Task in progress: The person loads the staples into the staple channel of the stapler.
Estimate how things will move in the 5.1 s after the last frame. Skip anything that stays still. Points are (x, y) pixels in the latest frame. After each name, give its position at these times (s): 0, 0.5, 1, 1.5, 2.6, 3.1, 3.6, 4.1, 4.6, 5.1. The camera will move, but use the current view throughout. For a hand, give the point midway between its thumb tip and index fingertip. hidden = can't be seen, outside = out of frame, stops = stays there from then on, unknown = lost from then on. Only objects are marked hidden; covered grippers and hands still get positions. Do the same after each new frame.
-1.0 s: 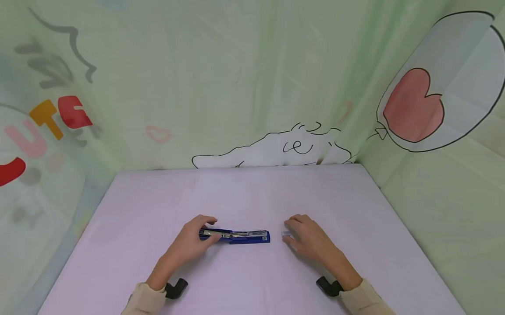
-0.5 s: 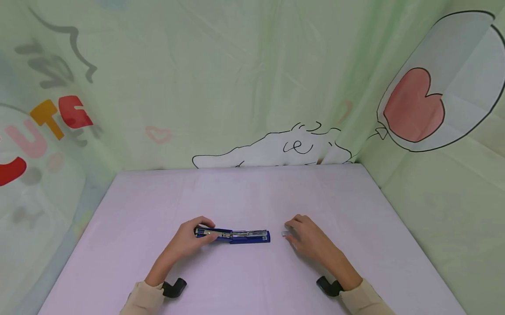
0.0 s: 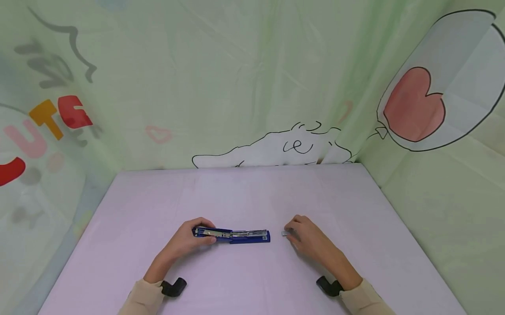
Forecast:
silver strip of staples: (286, 233) (286, 233) (287, 233) (286, 232) (277, 230) (273, 230) (269, 230) (267, 232) stops
right hand: (298, 234) (298, 234) (298, 234) (297, 232) (288, 232) (283, 231) (280, 231) (278, 232) stops

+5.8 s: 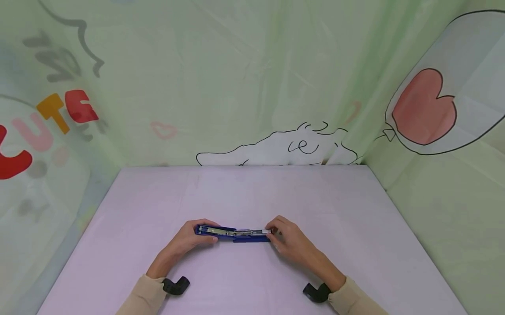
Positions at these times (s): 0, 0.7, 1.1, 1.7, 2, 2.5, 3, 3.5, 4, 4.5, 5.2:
left hand: (231, 232) (230, 232) (230, 232) (230, 233) (231, 233) (230, 234) (229, 235) (229, 234) (231, 231) (232, 229) (241, 227)

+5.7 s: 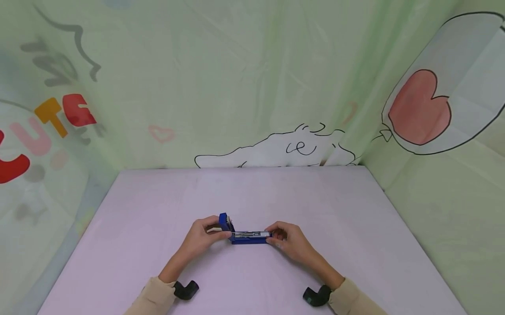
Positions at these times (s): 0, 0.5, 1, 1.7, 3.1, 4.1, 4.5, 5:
blue stapler: (243, 234) (245, 235) (247, 236) (249, 234) (252, 232) stops
left hand: (243, 230) (246, 229) (249, 228) (252, 228) (260, 230) (263, 231) stops

